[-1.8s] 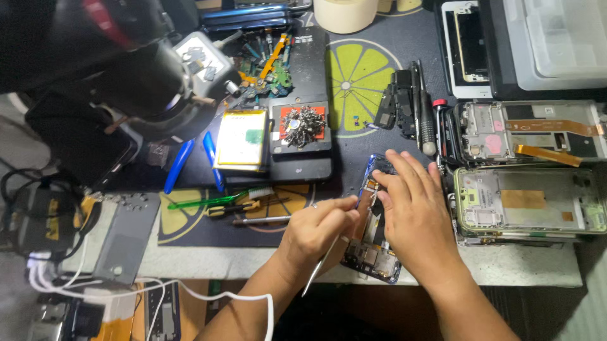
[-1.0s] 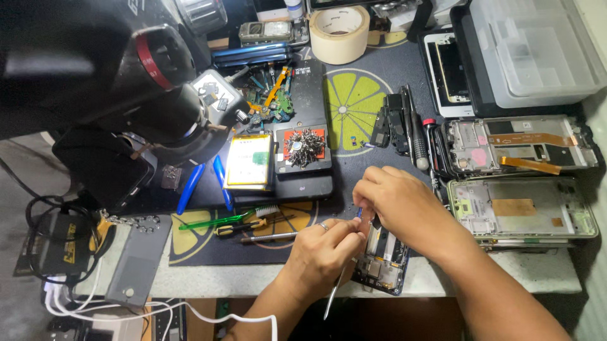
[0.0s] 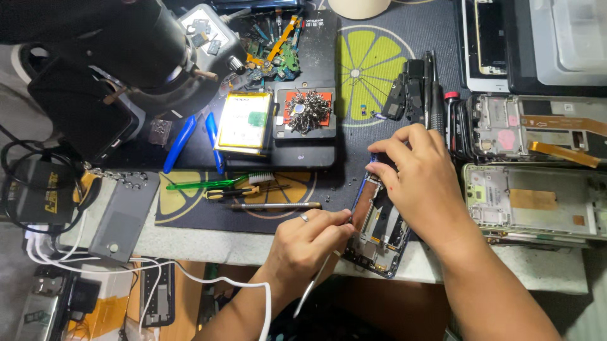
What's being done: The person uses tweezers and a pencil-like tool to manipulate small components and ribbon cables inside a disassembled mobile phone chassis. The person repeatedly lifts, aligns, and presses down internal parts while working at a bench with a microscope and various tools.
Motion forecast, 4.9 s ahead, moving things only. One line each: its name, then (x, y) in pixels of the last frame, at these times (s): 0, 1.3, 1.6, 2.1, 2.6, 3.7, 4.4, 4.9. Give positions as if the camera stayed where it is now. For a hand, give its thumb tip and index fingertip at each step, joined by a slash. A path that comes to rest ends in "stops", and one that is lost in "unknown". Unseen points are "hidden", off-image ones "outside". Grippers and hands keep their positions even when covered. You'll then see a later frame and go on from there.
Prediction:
slim silver metal pry tool: (314, 280) (343, 269) (347, 267) (341, 263) (337, 269) (352, 275) (333, 283) (343, 248)
left hand: (340, 239)/(348, 228) (361, 214)/(355, 219) (359, 215)/(358, 214) (358, 208)/(352, 217) (358, 219)/(357, 207) (361, 217)/(361, 208) (347, 237)/(355, 223) (363, 204)/(368, 189)

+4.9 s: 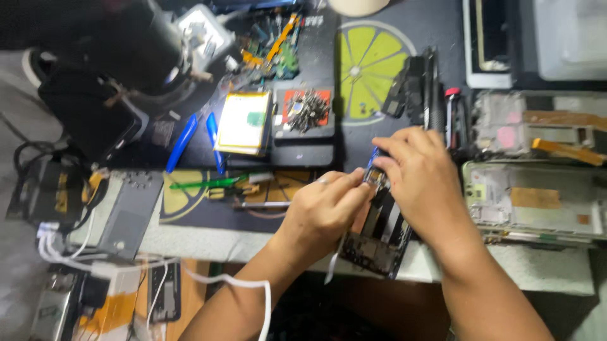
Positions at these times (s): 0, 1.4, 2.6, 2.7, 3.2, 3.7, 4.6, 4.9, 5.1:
slim silver metal pry tool: (340, 246) (334, 242) (323, 236) (323, 237) (329, 237) (340, 243) (330, 232) (340, 242) (344, 240)
left hand: (362, 203)/(366, 188) (362, 201)/(358, 195) (356, 200)/(349, 197) (354, 201)/(351, 195) (360, 196)/(352, 196) (363, 201)/(363, 193) (361, 191)/(356, 189) (364, 198)/(364, 188) (367, 193)/(369, 184)

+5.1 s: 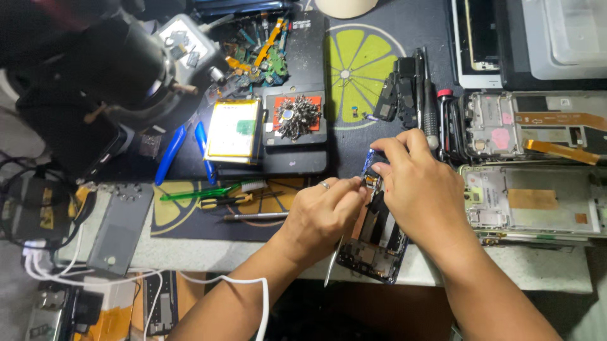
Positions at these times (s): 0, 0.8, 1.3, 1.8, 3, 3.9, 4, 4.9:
slim silver metal pry tool: (338, 248) (330, 244) (343, 253) (309, 271) (332, 283) stops
left hand: (360, 200)/(361, 190) (357, 201)/(356, 194) (360, 207)/(363, 195) (351, 222)/(346, 209) (355, 284)/(353, 258) stops
right hand: (375, 165)/(378, 150) (378, 167)/(379, 152) (377, 165)/(378, 149) (377, 169)/(379, 145) (360, 195)/(365, 189) (363, 186)/(368, 186) (364, 182)/(368, 184) (343, 198)/(329, 184)

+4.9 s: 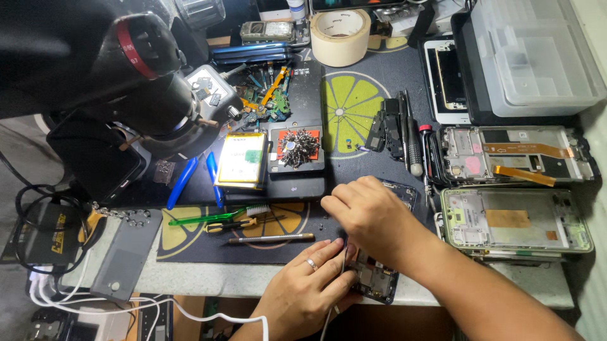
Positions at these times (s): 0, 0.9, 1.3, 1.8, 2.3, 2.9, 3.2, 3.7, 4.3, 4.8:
slim silver metal pry tool: (335, 296) (321, 294) (321, 293) (339, 277) (328, 281) (331, 280) (331, 272) (346, 278) (349, 272) (332, 234)
left hand: (354, 298)/(352, 274) (339, 284)/(347, 253) (350, 246)/(358, 219) (358, 241)/(364, 217) (348, 244)/(348, 223) (351, 233)/(349, 224) (351, 229)/(350, 221) (357, 229)/(358, 217) (361, 224)/(362, 213) (356, 210)/(349, 209)
right hand: (342, 218)/(330, 205) (378, 190)/(375, 177) (371, 208)/(371, 177) (386, 227)/(374, 177) (385, 236)/(374, 177) (382, 235)/(376, 182) stops

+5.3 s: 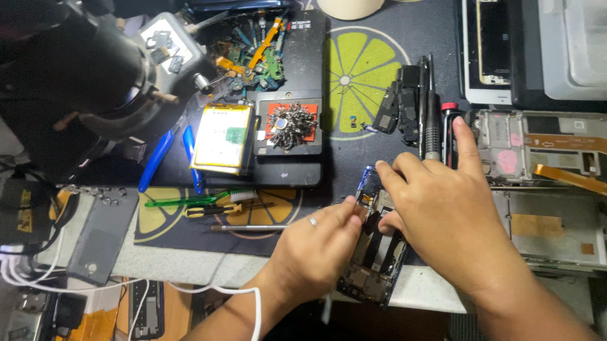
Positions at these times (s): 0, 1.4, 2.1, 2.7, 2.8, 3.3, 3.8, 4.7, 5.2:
slim silver metal pry tool: (334, 282) (330, 280) (327, 256) (324, 279) (324, 279) (328, 274) (330, 251) (329, 275) (333, 276)
left hand: (353, 234)/(354, 217) (356, 232)/(353, 225) (359, 211)/(351, 211) (350, 240)/(355, 220) (350, 240)/(357, 221) (353, 233)/(359, 220) (363, 203)/(352, 210) (355, 227)/(348, 225) (360, 223)/(352, 223)

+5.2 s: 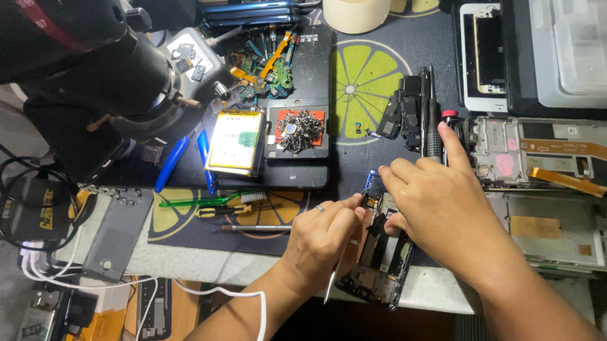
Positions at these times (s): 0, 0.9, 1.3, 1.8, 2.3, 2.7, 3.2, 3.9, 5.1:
slim silver metal pry tool: (337, 266) (324, 274) (333, 269) (332, 282) (333, 286) (330, 284) (332, 274) stops
left hand: (362, 217)/(354, 217) (341, 246)/(351, 218) (342, 261)/(354, 237) (343, 261)/(354, 240) (343, 266)/(356, 244) (341, 260)/(353, 241) (341, 257)/(353, 241) (343, 255)/(351, 241) (342, 261)/(354, 238)
right hand: (394, 228)/(384, 173) (390, 229)/(378, 170) (383, 206)/(372, 175) (366, 216)/(360, 203) (357, 214)/(358, 203) (356, 206)/(358, 202) (366, 197)/(367, 195) (374, 189)/(366, 184) (353, 192)/(364, 188)

